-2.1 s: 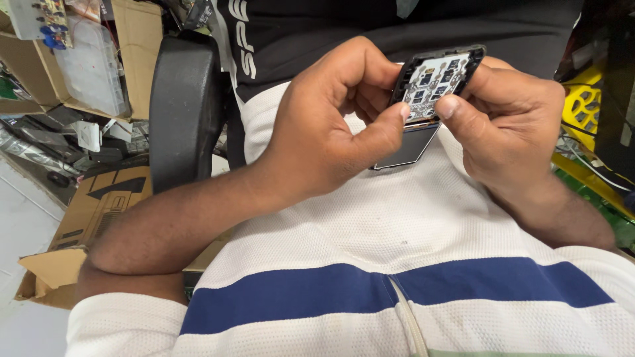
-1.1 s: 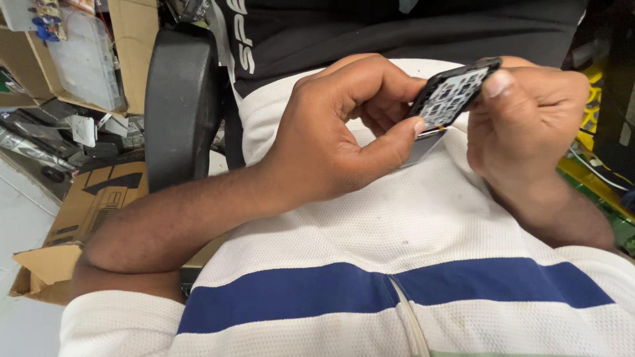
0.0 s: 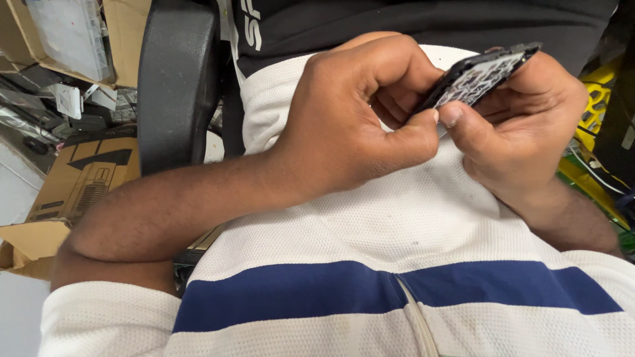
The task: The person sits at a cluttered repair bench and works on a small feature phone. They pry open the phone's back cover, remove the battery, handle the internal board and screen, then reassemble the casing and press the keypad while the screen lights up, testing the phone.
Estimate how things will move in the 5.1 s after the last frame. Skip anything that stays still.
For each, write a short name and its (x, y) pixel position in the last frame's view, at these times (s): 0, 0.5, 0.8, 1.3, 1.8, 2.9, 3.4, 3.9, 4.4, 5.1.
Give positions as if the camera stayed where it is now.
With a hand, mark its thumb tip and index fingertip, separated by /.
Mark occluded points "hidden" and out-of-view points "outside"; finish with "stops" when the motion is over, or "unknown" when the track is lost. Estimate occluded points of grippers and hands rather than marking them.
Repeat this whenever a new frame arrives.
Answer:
black feature phone body: (471, 83) (457, 105) (453, 99) (445, 101) (435, 110) (484, 40) (456, 74) (449, 81) (443, 39) (450, 90)
left hand: (438, 119)/(438, 96) (427, 128)/(421, 115) (424, 117)/(425, 88) (421, 110)/(430, 63) (439, 84)/(435, 74) (438, 104)/outside (433, 134)/(442, 63) (435, 130)/(436, 71) (429, 63)/(421, 41) (426, 114)/(435, 83)
right hand: (450, 108)/(467, 86) (439, 123)/(453, 108) (449, 109)/(455, 85) (463, 99)/(456, 71) (472, 94)/(454, 79) (536, 22)/outside (498, 14)/outside (530, 10)/outside (446, 96)/(461, 76) (483, 82)/(513, 80)

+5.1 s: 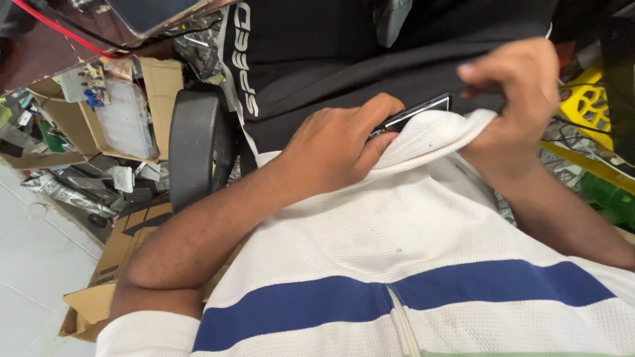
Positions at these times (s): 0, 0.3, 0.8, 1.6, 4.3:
black feature phone body: (409, 114) (407, 112) (401, 111) (398, 114) outside
left hand: (394, 137)/(395, 111) (387, 139)/(390, 114) (384, 137)/(388, 112) (377, 138)/(388, 111) (313, 54)/outside
right hand: (445, 101)/(468, 95) (412, 118)/(420, 96) (405, 126)/(416, 99) (394, 124)/(413, 102) unknown

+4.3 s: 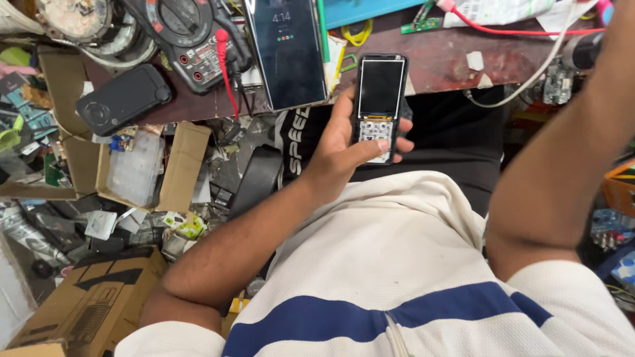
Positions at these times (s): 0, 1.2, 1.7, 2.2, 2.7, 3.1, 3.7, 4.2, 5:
black feature phone body: (379, 107) (360, 89) (369, 86) (374, 90) (405, 137) (394, 147) (431, 145) (422, 179) (406, 218)
light blue front cover with keypad: hidden (397, 85) (372, 85) (375, 92) (403, 143) (394, 153) (431, 153) (421, 187) (406, 222)
left hand: (383, 143)/(374, 84) (302, 110)/(350, 68) (325, 98)/(357, 69) (353, 100)/(363, 87) (388, 137)/(386, 135) (392, 151)/(388, 136) (392, 167)/(387, 143) (406, 187)/(402, 180) (397, 214)/(392, 214)

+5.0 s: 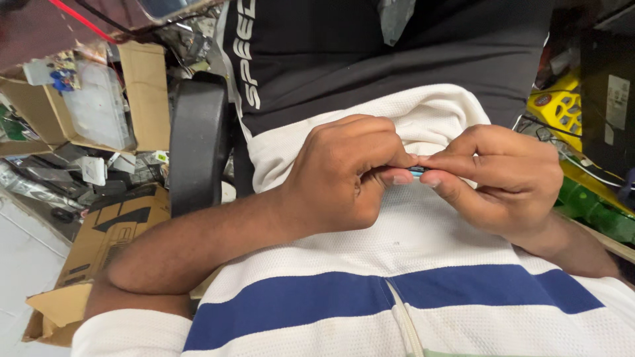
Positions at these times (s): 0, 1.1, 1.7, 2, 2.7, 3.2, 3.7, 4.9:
black feature phone body: (417, 169) (397, 168) (411, 136) (402, 110) (418, 96) (425, 89) (441, 115) (442, 108)
light blue front cover with keypad: (417, 175) (423, 206) (412, 143) (402, 116) (422, 92) (431, 96) (447, 126) hidden
left hand: (404, 167)/(396, 169) (421, 207)/(422, 190) (405, 159)/(409, 128) (384, 122)/(385, 109) (394, 115)/(398, 92) (415, 142)/(414, 98) (424, 147)/(425, 118) (413, 147)/(411, 112)
right hand: (428, 174)/(431, 157) (423, 212)/(430, 188) (417, 146)/(418, 128) (399, 124)/(404, 115) (412, 125)/(409, 107) (410, 113)/(399, 84) (401, 113)/(406, 100) (439, 121)/(439, 118)

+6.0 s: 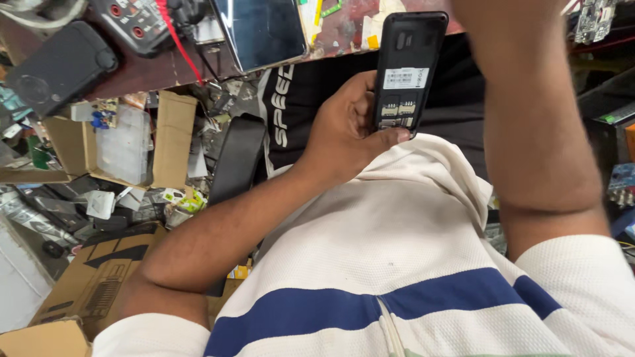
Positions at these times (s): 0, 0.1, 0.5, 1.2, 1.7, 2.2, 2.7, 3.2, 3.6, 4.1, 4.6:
black feature phone body: (407, 74) (405, 71) (381, 73) (392, 67) (399, 68) (400, 73) (401, 76) (412, 85) (408, 85) (377, 104) (356, 94)
light blue front cover with keypad: hidden hidden hidden hidden hidden hidden hidden hidden hidden (370, 63) (348, 94)
red phone battery: hidden hidden (481, 66) (442, 117) (430, 96) (399, 93) (396, 95) (397, 110) (399, 105) (368, 126) (360, 118)
left hand: (408, 132)/(399, 78) (405, 132)/(393, 76) (384, 128)/(363, 71) (377, 126)/(356, 49) (389, 124)/(368, 39) (384, 131)/(369, 45) (387, 118)/(368, 54) (388, 129)/(380, 68) (392, 123)/(381, 69) (372, 139)/(382, 91) (335, 91)/(375, 83)

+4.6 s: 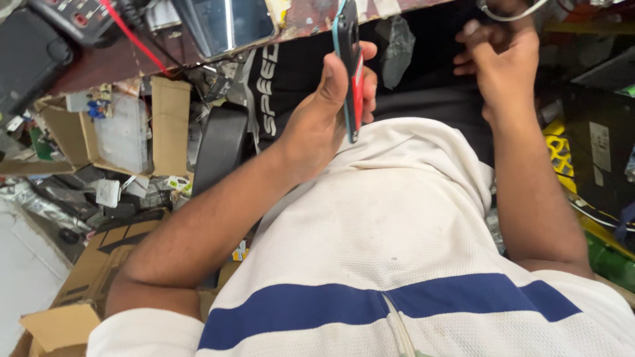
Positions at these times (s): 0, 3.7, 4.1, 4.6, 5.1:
black feature phone body: (352, 67) outside outside outside outside
light blue front cover with keypad: (343, 67) outside outside outside outside
white charging cable: (516, 16) outside outside outside outside
left hand: (326, 64)/(375, 54) outside outside outside outside
right hand: (470, 25)/(486, 7) outside outside outside outside

